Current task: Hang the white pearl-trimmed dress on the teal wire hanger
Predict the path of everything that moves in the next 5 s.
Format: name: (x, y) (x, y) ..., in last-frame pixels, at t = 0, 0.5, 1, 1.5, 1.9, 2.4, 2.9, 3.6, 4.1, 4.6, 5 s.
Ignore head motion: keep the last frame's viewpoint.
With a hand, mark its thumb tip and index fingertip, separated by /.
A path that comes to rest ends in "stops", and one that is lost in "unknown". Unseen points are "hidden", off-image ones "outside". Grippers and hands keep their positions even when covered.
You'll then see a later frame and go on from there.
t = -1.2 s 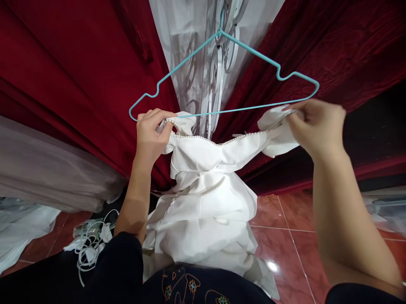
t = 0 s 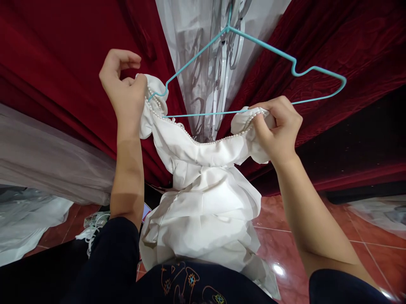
teal wire hanger: (228, 74) (229, 74) (228, 73) (224, 74) (226, 74) (222, 74) (221, 73) (218, 74) (219, 72) (222, 72) (222, 72)
left hand: (145, 72)/(133, 63) (193, 94)/(195, 81) (171, 85)/(161, 72) (175, 91)/(172, 78) (196, 121)/(216, 116) (195, 121)/(215, 115) (196, 119)/(212, 114) (107, 92)/(113, 87) (172, 128)/(175, 129) (184, 116)/(189, 117) (182, 118)/(188, 120)
right hand: (256, 113)/(248, 114) (256, 111)/(247, 113) (254, 112)/(247, 112) (247, 114)/(240, 115) (272, 120)/(267, 104) (322, 57)/(315, 45) (240, 122)/(232, 112) (238, 113)/(234, 112) (239, 115)/(231, 113) (258, 103)/(270, 85) (313, 72)/(306, 62)

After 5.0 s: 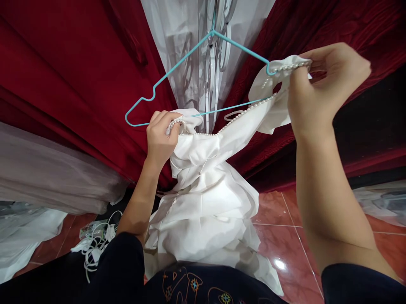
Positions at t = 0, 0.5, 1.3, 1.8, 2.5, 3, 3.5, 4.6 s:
teal wire hanger: (211, 76) (210, 77) (219, 78) (221, 78) (216, 77) (211, 78) (217, 79) (217, 76)
left hand: (176, 122)/(182, 123) (173, 123)/(178, 124) (120, 122)/(117, 124) (164, 77)/(158, 64) (200, 117)/(211, 119) (195, 120)/(207, 122) (199, 120)/(210, 122) (131, 102)/(131, 110)
right hand: (296, 73)/(289, 65) (282, 108)/(283, 109) (245, 114)/(236, 114) (246, 117)/(236, 115) (284, 119)/(289, 103) (318, 52)/(317, 52) unknown

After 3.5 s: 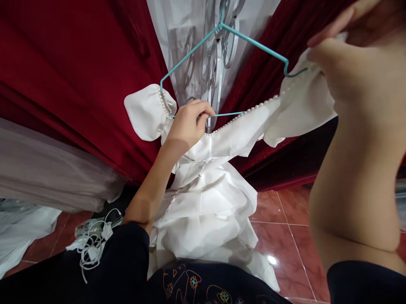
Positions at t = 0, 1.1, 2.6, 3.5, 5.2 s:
white pearl-trimmed dress: hidden (203, 181) (202, 185) (202, 193) (203, 184)
teal wire hanger: (222, 74) (222, 72) (206, 71) (226, 72) (217, 74)
left hand: (201, 118)/(213, 120) (131, 96)/(131, 105) (171, 118)/(183, 118) (150, 132)/(147, 136) (191, 120)/(207, 120)

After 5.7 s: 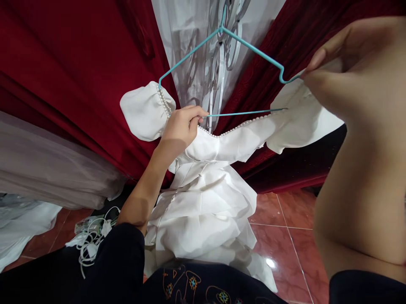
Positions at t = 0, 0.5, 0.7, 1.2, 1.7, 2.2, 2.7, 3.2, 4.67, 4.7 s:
left hand: (193, 119)/(208, 118) (195, 119)/(210, 120) (193, 119)/(207, 119) (179, 104)/(183, 78) (132, 112)/(138, 112) (176, 123)/(193, 114) (170, 121)/(189, 116) (180, 121)/(198, 116) (144, 85)/(153, 77) (141, 88)/(149, 78)
right hand: (310, 88)/(303, 80) (299, 67)/(303, 49) (287, 65)/(285, 58) (224, 124)/(216, 117) (230, 123)/(217, 118) (226, 125)/(215, 116) (311, 80)/(312, 63) (263, 120)/(255, 105) (248, 120)/(240, 111) (249, 119)/(240, 111)

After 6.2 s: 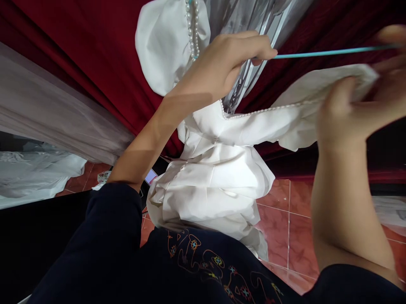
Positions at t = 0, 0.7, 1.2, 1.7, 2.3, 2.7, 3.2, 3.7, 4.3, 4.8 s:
teal wire hanger: (285, 42) (279, 42) outside outside outside outside outside outside outside outside
left hand: (227, 65)/(267, 65) (207, 47)/(225, 43) (215, 71)/(257, 68) (219, 74)/(260, 70) (222, 72)/(259, 65) (226, 72)/(262, 66) (221, 37)/(257, 17) outside (216, 61)/(220, 66) (217, 69)/(230, 70)

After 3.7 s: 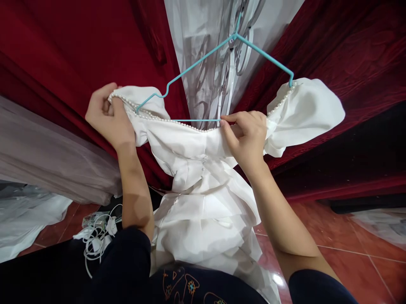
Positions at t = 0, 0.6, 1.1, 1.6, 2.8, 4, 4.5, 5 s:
white pearl-trimmed dress: (204, 184) (212, 188) (213, 186) (215, 195) (208, 189) (212, 191) (212, 187) (213, 185)
teal wire hanger: (231, 81) (229, 80) (230, 80) (233, 79) (235, 82) (235, 78) (225, 79) (223, 80)
left hand: (118, 87)/(119, 90) (193, 121)/(196, 123) (195, 124)/(204, 124) (196, 125)/(208, 124) (117, 97)/(121, 80) (208, 106)/(222, 104) (212, 121)/(226, 125) (210, 123)/(225, 126)
right hand: (222, 122)/(222, 125) (225, 125)/(219, 122) (312, 82)/(317, 74) (288, 134)/(282, 126) (251, 126)/(241, 123) (250, 127)/(241, 120) (314, 126)/(339, 113) (323, 85)/(354, 64)

